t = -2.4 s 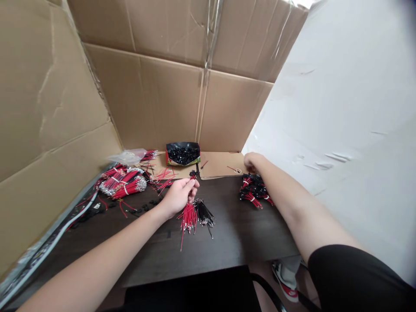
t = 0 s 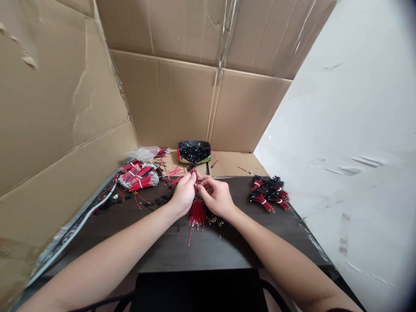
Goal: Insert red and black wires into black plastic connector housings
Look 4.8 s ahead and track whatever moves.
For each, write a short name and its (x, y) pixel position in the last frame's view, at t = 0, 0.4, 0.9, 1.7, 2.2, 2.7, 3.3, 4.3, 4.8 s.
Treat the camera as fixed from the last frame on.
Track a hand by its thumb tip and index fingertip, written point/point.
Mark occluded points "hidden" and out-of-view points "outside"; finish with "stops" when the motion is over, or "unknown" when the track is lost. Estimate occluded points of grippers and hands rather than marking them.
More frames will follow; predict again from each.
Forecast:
small bunch of red and black wires with connectors: (192, 172) (181, 167) (201, 173) (209, 178) (216, 188) (217, 189) (228, 180) (224, 179) (224, 179)
red and black wire pair with connector: (197, 178) (195, 185) (207, 175) hidden hidden hidden hidden hidden hidden
left hand: (199, 172)/(199, 178) (187, 163)/(189, 170) (204, 175)/(202, 182) (207, 181)/(203, 189) (212, 191)/(204, 195) (216, 192)/(214, 199) (211, 190)/(210, 193) stops
right hand: (198, 187)/(199, 191) (202, 185)/(202, 186) (209, 178)/(211, 176) (206, 182)/(209, 178) (206, 183)/(205, 179) (213, 174)/(220, 184) (221, 168)/(225, 170) (245, 168)/(245, 166) (243, 156)/(243, 158)

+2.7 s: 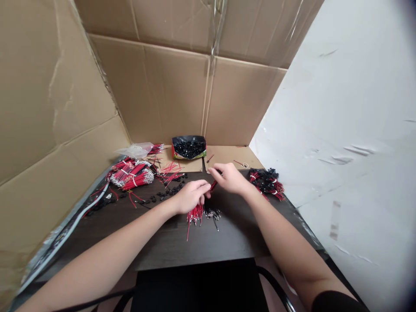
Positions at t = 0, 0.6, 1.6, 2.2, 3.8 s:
small bunch of red and black wires with connectors: (213, 184) (225, 173) (222, 172) stops
left hand: (212, 186)/(211, 193) (208, 185)/(206, 188) (208, 186)/(207, 190) (208, 186)/(206, 190) (203, 185)/(204, 188)
right hand: (209, 168)/(216, 178) (217, 162)/(221, 164) (241, 161)/(241, 159) (239, 149)/(239, 151) (235, 148)/(238, 147)

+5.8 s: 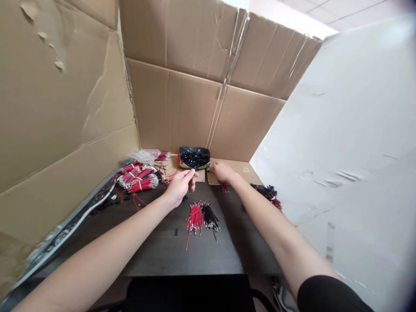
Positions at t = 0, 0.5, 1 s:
short black wire: (194, 172) (197, 174) (207, 185)
red wire with black connector: (211, 170) (210, 180) (211, 184)
left hand: (198, 169)/(197, 178) (201, 173)/(199, 175) (212, 184)/(211, 183)
right hand: (213, 171)/(215, 173) (210, 176)/(211, 181) (207, 187)/(206, 193)

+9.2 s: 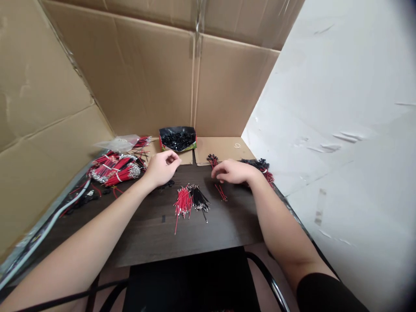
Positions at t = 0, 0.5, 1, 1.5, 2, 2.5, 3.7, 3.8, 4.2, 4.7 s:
short red wire: hidden hidden hidden hidden hidden hidden (186, 190) (187, 190) (189, 183) (192, 176)
left hand: (181, 161)/(178, 164) (167, 167)/(169, 166) (172, 170)/(172, 170) (173, 170)/(172, 170) (167, 167)/(168, 165) (163, 166)/(165, 164) (184, 190)/(184, 192) (184, 189)/(183, 192) (188, 186)/(186, 187) (196, 177)/(192, 181)
right hand: (220, 178)/(212, 180) (217, 183)/(220, 182) (220, 185)/(221, 183) (220, 181)/(222, 185) (212, 185)/(216, 182) (218, 185)/(220, 185) (208, 175)/(211, 176) (205, 177)/(208, 177) (198, 182)/(198, 181) (193, 175)/(193, 174)

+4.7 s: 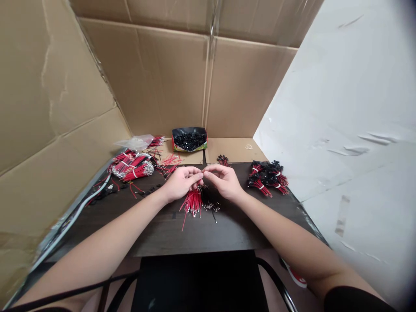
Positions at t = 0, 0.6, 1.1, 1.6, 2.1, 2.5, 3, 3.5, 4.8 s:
black plastic connector housing: hidden hidden (185, 171) (190, 175) (193, 177) (200, 173) (204, 172) (204, 171) (202, 168)
left hand: (206, 175)/(202, 180) (183, 169)/(183, 168) (187, 172)/(188, 170) (191, 176)/(190, 176) (193, 177)/(194, 177) (201, 176)/(200, 173) (205, 176)/(205, 171) (205, 175)/(206, 171) (203, 172)/(202, 166)

